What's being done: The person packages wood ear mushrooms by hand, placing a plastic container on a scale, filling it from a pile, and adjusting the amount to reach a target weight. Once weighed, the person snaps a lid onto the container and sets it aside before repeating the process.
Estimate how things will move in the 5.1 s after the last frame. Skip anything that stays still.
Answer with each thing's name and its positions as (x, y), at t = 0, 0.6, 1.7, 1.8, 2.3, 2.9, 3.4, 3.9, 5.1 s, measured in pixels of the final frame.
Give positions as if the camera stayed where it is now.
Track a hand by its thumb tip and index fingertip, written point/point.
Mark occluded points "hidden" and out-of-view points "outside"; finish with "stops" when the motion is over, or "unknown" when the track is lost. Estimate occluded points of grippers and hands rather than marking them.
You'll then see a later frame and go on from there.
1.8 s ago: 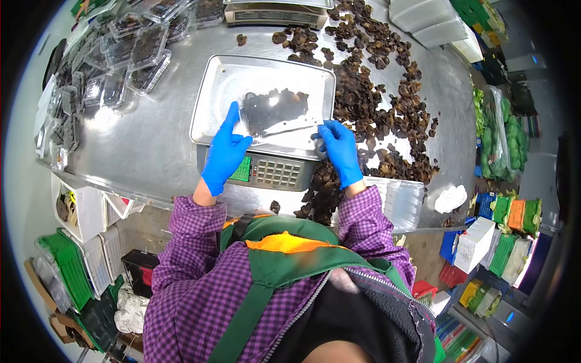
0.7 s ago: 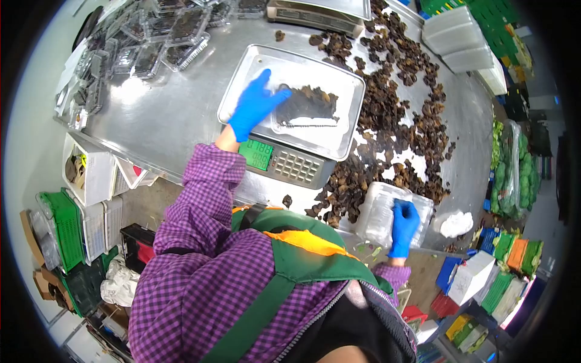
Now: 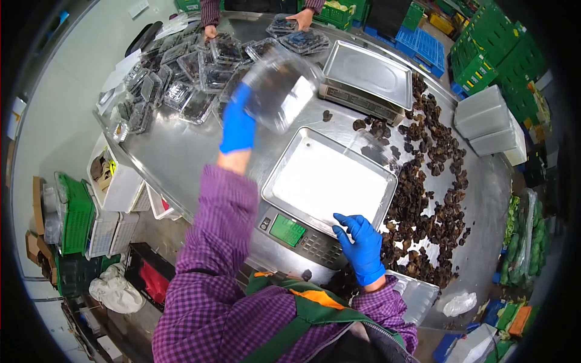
clear plastic clamshell container: (352, 186) (356, 202) stops
handful of wood ear mushrooms: hidden hidden (402, 213) (408, 212) (344, 209) (356, 208) (356, 208) hidden hidden
handful of wood ear mushrooms: hidden hidden hidden hidden hidden (363, 248) (399, 221) (367, 206) hidden
left hand: (242, 88)/(250, 83) (310, 160)/(312, 147) (330, 197)/(330, 172) (329, 200)/(331, 173) (334, 198)/(334, 175) (331, 194)/(332, 172) (345, 211)/(348, 182) (339, 210)/(344, 188) (313, 171)/(315, 158)
right hand: (335, 230)/(338, 217) (407, 245)/(427, 236) (399, 215)/(406, 205) (404, 218)/(410, 207) (349, 219)/(351, 190) (360, 251)/(364, 234) (388, 230)/(398, 214) (380, 213)/(380, 200) (394, 237)/(392, 228)

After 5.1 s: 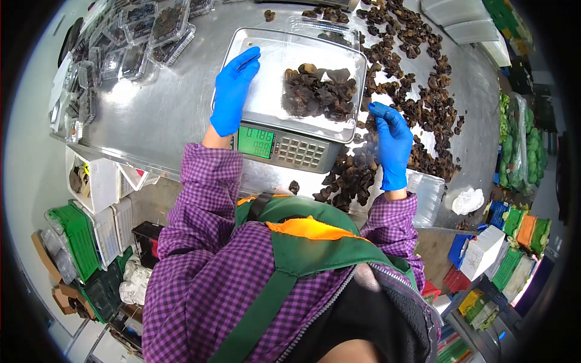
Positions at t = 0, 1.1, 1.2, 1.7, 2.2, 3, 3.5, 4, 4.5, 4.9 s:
clear plastic clamshell container: (319, 89) (321, 95) (321, 95) (321, 88) (321, 88) (319, 87) outside hidden hidden hidden
clear plastic clamshell container: hidden hidden hidden hidden (408, 197) (422, 123) (320, 71) (321, 83) stops
left hand: (256, 63)/(256, 50) (282, 111)/(280, 80) (282, 112)/(281, 81) (273, 108)/(268, 83) (266, 95)/(266, 77) (301, 72)/(293, 59) outside (242, 38)/(244, 27) (298, 51)/(294, 38) (396, 139)/(391, 93)
right hand: (379, 119)/(374, 109) (358, 123)/(359, 115) (354, 126)/(356, 117) (371, 140)/(374, 129) (381, 184)/(388, 178) (413, 149)/(416, 144) (309, 103)/(305, 81) (432, 129)/(452, 123) (440, 108)/(449, 109) (410, 103)/(419, 96)

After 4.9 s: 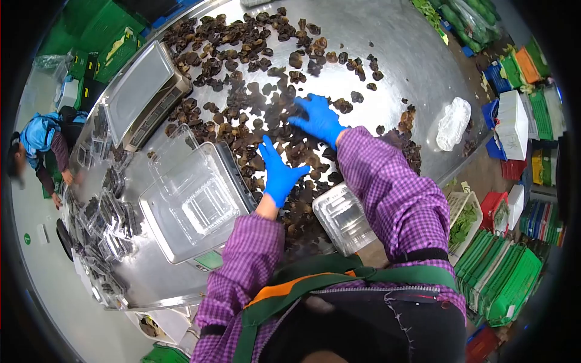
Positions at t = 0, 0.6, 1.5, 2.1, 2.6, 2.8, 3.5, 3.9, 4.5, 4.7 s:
clear plastic clamshell container: (202, 201) (202, 201) (202, 201) (202, 201) (202, 201) (202, 201) (202, 201) (192, 213) stops
handful of wood ear mushrooms: (295, 141) (246, 166) (195, 211) (195, 211) (195, 211) (195, 211) (195, 211) (195, 211) (190, 212) (187, 214)
left hand: (306, 168)/(264, 136) (270, 189)/(228, 153) (175, 254)/(159, 239) (182, 265)/(169, 252) (178, 262)/(166, 251) (174, 259)/(163, 248) (152, 202)/(155, 189) (147, 214)/(148, 197) (188, 241)/(179, 222) (189, 240)/(180, 223)
right hand: (290, 121)/(298, 99) (233, 163)/(234, 156) (285, 204)/(280, 186) (224, 217)/(222, 207) (257, 180)/(251, 163) (286, 190)/(281, 184) (225, 202)/(223, 192) (218, 203)/(216, 188) (233, 208)/(234, 197) (235, 206)/(234, 195)

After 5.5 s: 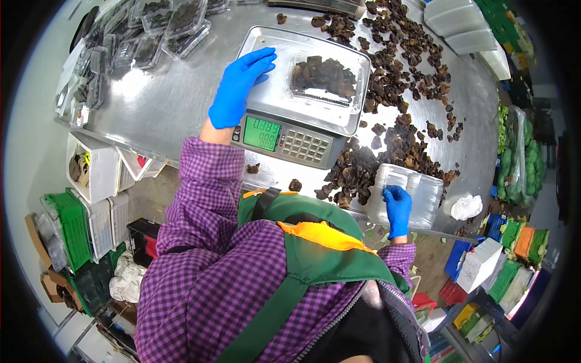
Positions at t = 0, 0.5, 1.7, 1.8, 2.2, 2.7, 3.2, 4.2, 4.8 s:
clear plastic clamshell container: (407, 196) (405, 196) (317, 80) stops
handful of wood ear mushrooms: hidden hidden hidden hidden hidden (386, 133) (390, 129) (307, 85) (316, 86)
left hand: (266, 59)/(272, 51) (317, 67)/(311, 59) (279, 72)/(275, 47) (282, 71)/(280, 46) (361, 171)/(362, 148) (376, 158)/(383, 115) (402, 145)/(401, 107) (286, 86)/(313, 57) (238, 79)/(240, 62)
right hand: (385, 190)/(386, 188) (416, 200)/(416, 196) (361, 119)/(359, 101) (359, 117)/(359, 102) (383, 63)/(389, 49) (413, 142)/(418, 108) (403, 139)/(405, 111) (324, 94)/(332, 53) (380, 96)/(380, 83)

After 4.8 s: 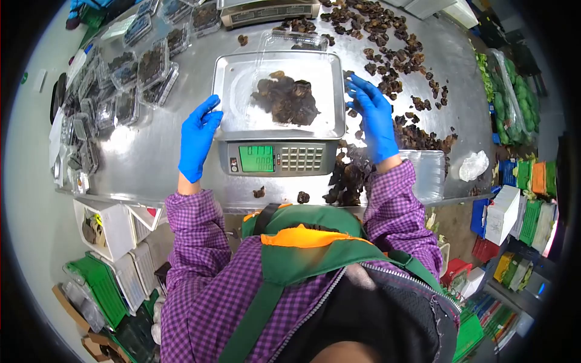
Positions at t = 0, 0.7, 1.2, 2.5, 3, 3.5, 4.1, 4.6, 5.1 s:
wood ear mushroom piece: hidden hidden hidden (341, 102) (468, 191) hidden hidden hidden hidden
left hand: (219, 116)/(216, 99) (271, 127)/(263, 110) (264, 201)/(262, 187) (283, 118)/(282, 98) (259, 132)/(259, 120) (260, 146)/(259, 134) (216, 178)/(213, 168) (243, 111)/(243, 100) (232, 101)/(231, 92)
right hand: (357, 93)/(353, 79) (310, 109)/(313, 81) (342, 168)/(343, 158) (342, 96)/(343, 95) (471, 195)/(471, 196) (474, 158)/(470, 155) (363, 129)/(362, 122) (365, 102)/(371, 92) (350, 111)/(349, 106)

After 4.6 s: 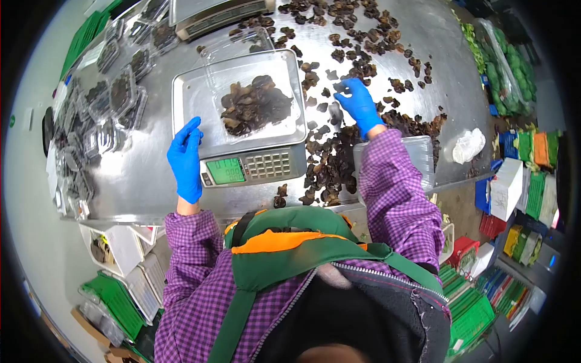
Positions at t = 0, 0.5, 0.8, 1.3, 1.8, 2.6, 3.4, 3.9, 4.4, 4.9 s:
clear plastic clamshell container: (253, 102) (253, 102) (251, 100) (256, 103) (254, 101) (252, 99) (112, 60) hidden hidden hidden
clear plastic clamshell container: hidden hidden hidden hidden hidden (395, 169) (240, 102) (236, 108) stops
handful of wood ear mushrooms: hidden hidden hidden hidden hidden hidden hidden hidden (360, 119) (339, 90)
left hand: (195, 133)/(195, 121) (186, 123)/(185, 114) (199, 74)/(199, 68) (214, 129)/(205, 106) (218, 134)/(208, 115) (201, 104)/(195, 93) (103, 84)/(107, 83) (325, 149)/(328, 122) (365, 143)/(352, 102) (339, 121)/(320, 71)
right hand: (332, 94)/(338, 82) (317, 107)/(316, 101) (267, 90)/(265, 67) (299, 107)/(295, 105) (305, 121)/(306, 118) (385, 171)/(384, 168) (247, 134)/(233, 108) (413, 113)/(421, 104) (361, 132)/(368, 104) (336, 106)/(339, 69)

